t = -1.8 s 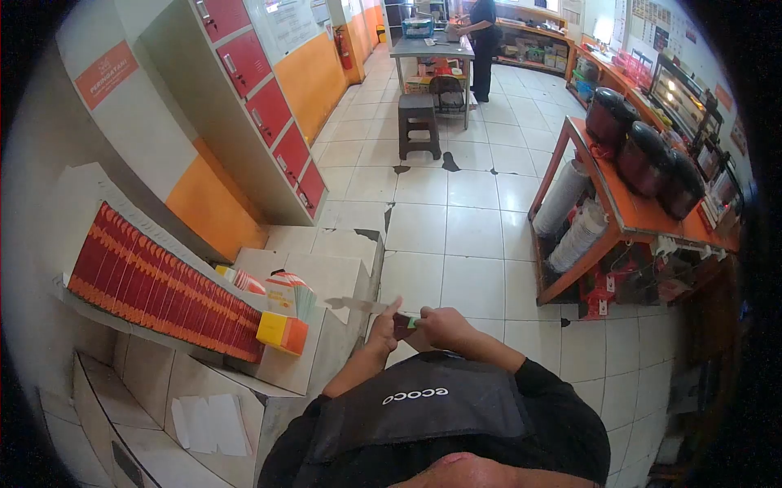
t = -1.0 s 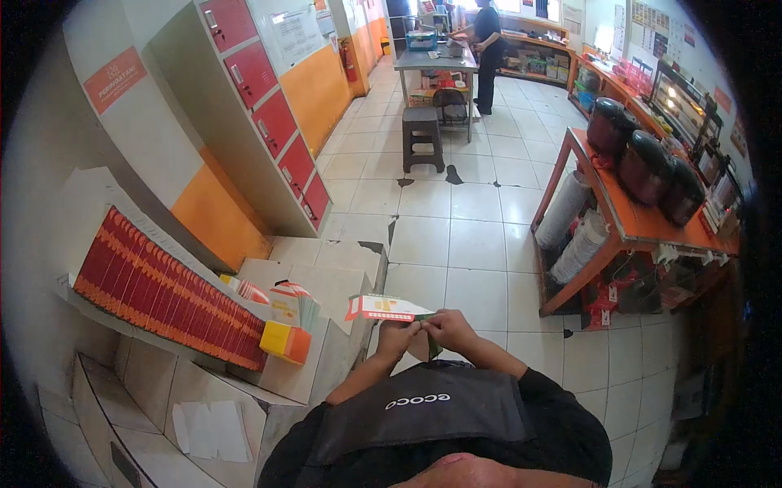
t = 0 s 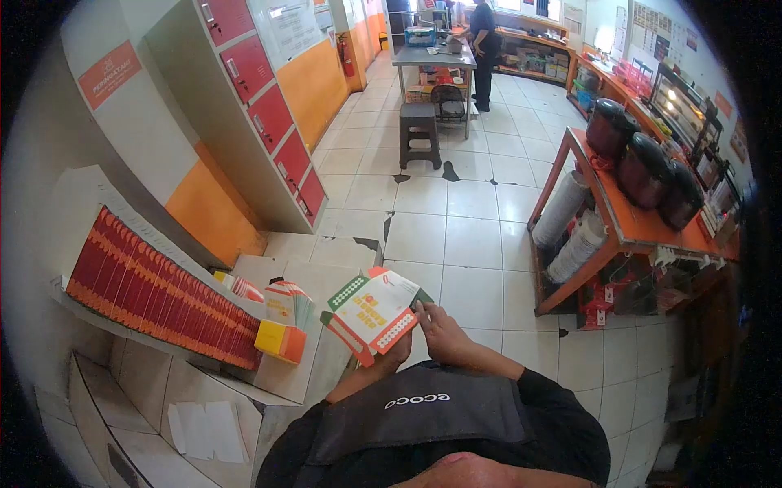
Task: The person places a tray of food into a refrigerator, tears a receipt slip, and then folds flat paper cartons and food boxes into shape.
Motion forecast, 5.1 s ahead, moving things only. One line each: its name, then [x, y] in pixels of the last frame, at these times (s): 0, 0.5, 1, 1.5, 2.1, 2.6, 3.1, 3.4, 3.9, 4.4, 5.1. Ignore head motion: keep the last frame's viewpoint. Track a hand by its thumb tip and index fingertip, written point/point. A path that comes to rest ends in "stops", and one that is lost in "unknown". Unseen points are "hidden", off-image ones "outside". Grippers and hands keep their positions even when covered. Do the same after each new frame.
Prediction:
printed yellow, orange and white food carton: [376, 315] [392, 282] [420, 311] [421, 309] [412, 308] [410, 306] [425, 305] [434, 309] [429, 308] [431, 302] [455, 306]
left hand: [405, 317]/[403, 308] [388, 319]/[394, 308] [394, 314]/[387, 302] [447, 353]/[439, 312] [427, 352]/[410, 327] [421, 330]/[416, 323] [439, 325]/[440, 317] [449, 325]/[452, 315] [444, 319]/[447, 312] [440, 317]/[445, 314] [455, 315]/[463, 313]
right hand: [430, 334]/[421, 304] [441, 297]/[416, 316] [430, 312]/[413, 308] [454, 298]/[426, 293] [452, 307]/[453, 282] [441, 305]/[444, 283] [441, 328]/[445, 325] [455, 331]/[459, 330] [447, 324]/[450, 324] [446, 322]/[451, 323] [460, 318]/[461, 321]

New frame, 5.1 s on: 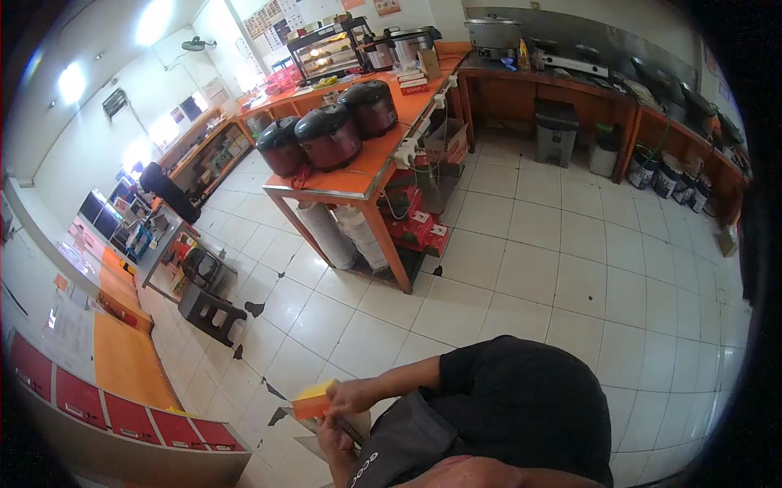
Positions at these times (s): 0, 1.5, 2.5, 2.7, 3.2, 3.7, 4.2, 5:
printed yellow, orange and white food carton: [318, 406] [277, 430] [281, 433] [284, 439] [298, 429] [288, 438] [316, 458] [317, 446]
left hand: [325, 410]/[327, 402] [285, 440]/[280, 440] [303, 430]/[294, 428] [304, 432]/[299, 429] [288, 448]/[293, 447] [328, 435]/[330, 438] [333, 435]/[332, 430] [306, 452]/[291, 455]
right hand: [330, 407]/[337, 405] [296, 429]/[295, 427] [302, 426]/[303, 426] [301, 428]/[299, 428] [300, 399]/[316, 428] [316, 421]/[321, 417] [330, 435]/[331, 432] [323, 422]/[312, 419]

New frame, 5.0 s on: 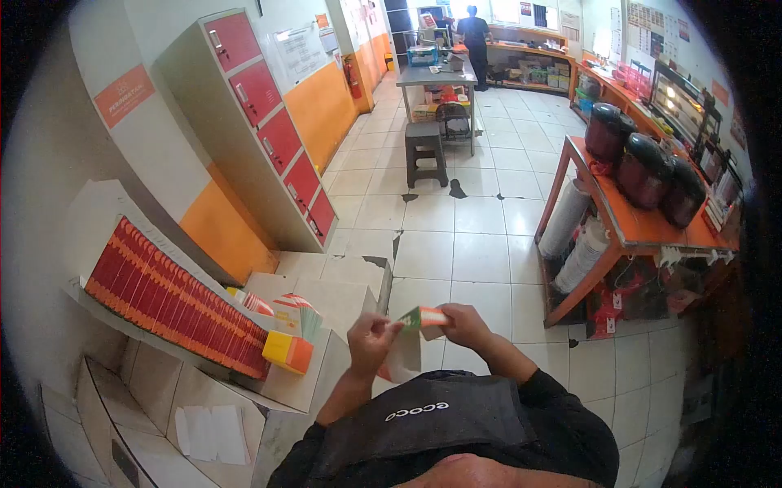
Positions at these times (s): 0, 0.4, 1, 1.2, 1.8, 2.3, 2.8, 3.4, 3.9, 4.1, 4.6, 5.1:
printed yellow, orange and white food carton: [413, 332] [417, 344] [367, 331] [350, 356] [278, 339] [275, 336] [282, 332] [282, 334] [280, 324] [282, 325] [283, 326] [292, 330]
left hand: [406, 327]/[391, 313] [418, 332]/[411, 322] [355, 373]/[341, 327] [324, 361]/[336, 332] [234, 352]/[249, 348] [262, 355]/[243, 360] [264, 347]/[256, 354] [275, 343]/[256, 354] [291, 327]/[267, 324] [294, 328]/[265, 323] [299, 321]/[265, 308] [305, 312]/[286, 307]
right hand: [438, 325]/[435, 313] [436, 351]/[426, 338] [420, 308]/[412, 313] [390, 315]/[387, 325] [300, 307]/[293, 308] [269, 292]/[263, 298] [282, 307]/[270, 294] [284, 308]/[272, 293] [288, 315]/[263, 299] [285, 312]/[262, 302] [282, 298]/[273, 293] [306, 311]/[288, 296]

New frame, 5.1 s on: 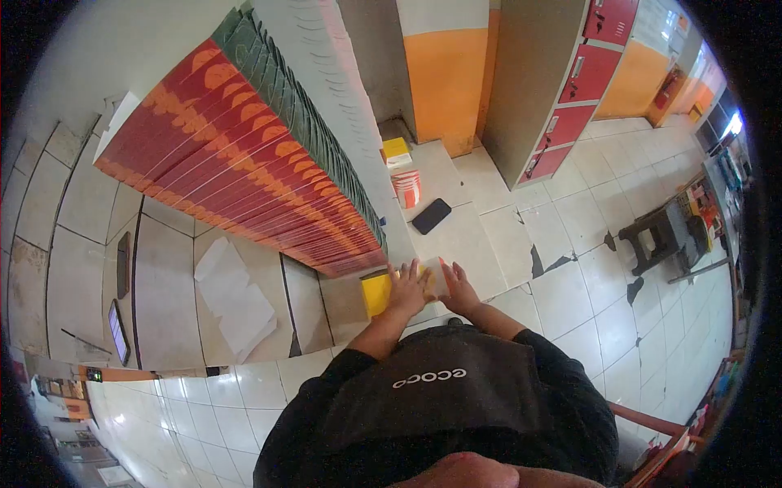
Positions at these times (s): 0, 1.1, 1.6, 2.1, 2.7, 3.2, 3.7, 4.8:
printed yellow, orange and white food carton: [408, 287] [410, 270] stops
printed yellow, orange and white food carton: [235, 296] [231, 292] [231, 293] [230, 298] [261, 331] [305, 343] [492, 460] outside
left hand: [437, 298]/[429, 267] [254, 344]/[247, 320] [250, 348]/[248, 320] [230, 332]/[231, 325] [255, 413]/[261, 408] [326, 438]/[343, 382] [468, 481]/[476, 470] outside/[584, 476]
right hand: [439, 296]/[443, 263] [386, 303]/[387, 291] [377, 336]/[379, 330] [353, 343]/[353, 336] [269, 329]/[264, 305] [347, 421]/[328, 412] outside/[528, 472] outside

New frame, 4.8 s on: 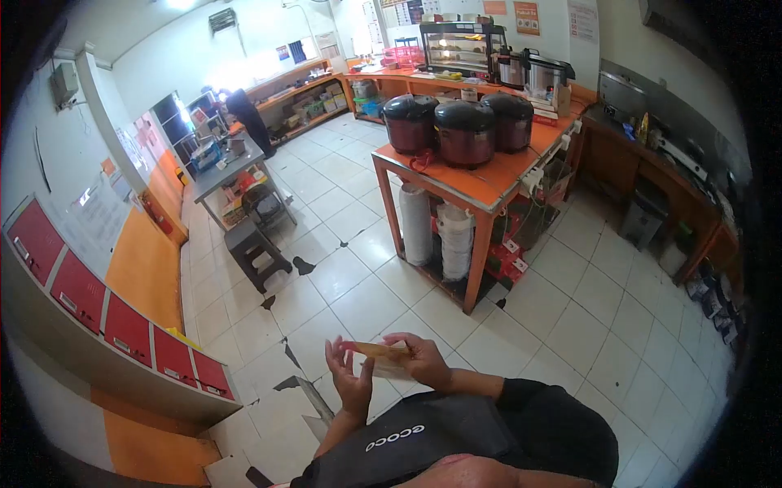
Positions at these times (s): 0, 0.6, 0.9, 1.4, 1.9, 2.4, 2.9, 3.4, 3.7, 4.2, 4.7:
printed yellow, orange and white food carton: [376, 356] [372, 355] [369, 322] [350, 331] [346, 324] [344, 330] [348, 325] [348, 327] [345, 321] [334, 324] [344, 309]
left hand: [367, 357]/[335, 341] [354, 363]/[355, 345] [334, 335]/[341, 334] [343, 336]/[339, 331] [354, 335]/[349, 325] [349, 336]/[345, 331] [351, 341]/[346, 335] [359, 342]/[356, 333] [329, 338]/[332, 334] [375, 376]/[368, 371] [368, 358]/[364, 358]
right hand: [390, 353]/[386, 339] [380, 353]/[375, 332] [363, 354]/[362, 310] [369, 338]/[368, 332] [364, 335]/[366, 333] [372, 329]/[373, 325] [362, 342]/[361, 339] [363, 339]/[360, 333] [357, 352]/[348, 346] [378, 344]/[376, 348] [376, 333]/[371, 338]

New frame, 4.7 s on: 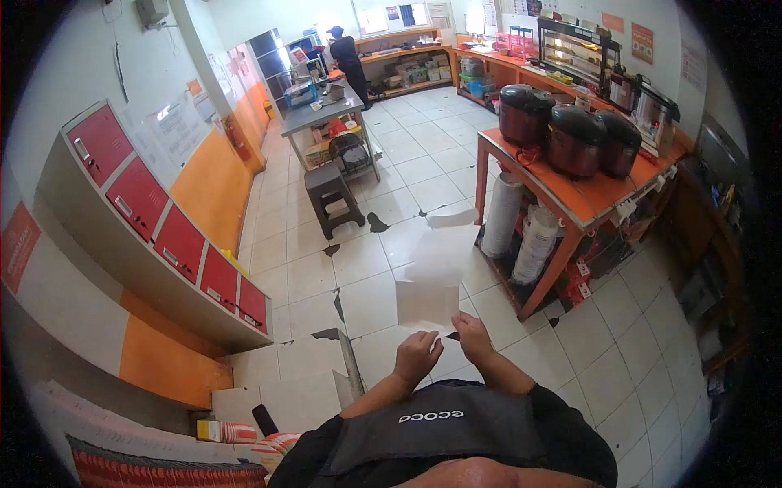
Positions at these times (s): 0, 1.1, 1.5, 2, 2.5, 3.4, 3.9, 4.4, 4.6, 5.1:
printed yellow, orange and white food carton: [430, 283] [423, 349] [419, 348] [421, 350] [411, 312] [416, 346] [418, 339] [417, 333] [409, 311] [421, 348]
left hand: [439, 340]/[435, 339] [442, 345]/[451, 344] [443, 344]/[450, 341] [435, 343]/[445, 340] [429, 337]/[430, 329] [423, 344]/[421, 341] [435, 342]/[433, 339] [436, 346]/[440, 336] [412, 331]/[418, 326] [400, 376]/[403, 352]
right hand: [454, 316]/[446, 320] [441, 345]/[449, 343] [440, 346]/[445, 344] [442, 350]/[446, 343] [436, 347]/[430, 326] [447, 340]/[448, 339] [440, 345]/[440, 344] [435, 343]/[436, 336] [447, 328]/[439, 329] [442, 332]/[417, 338]

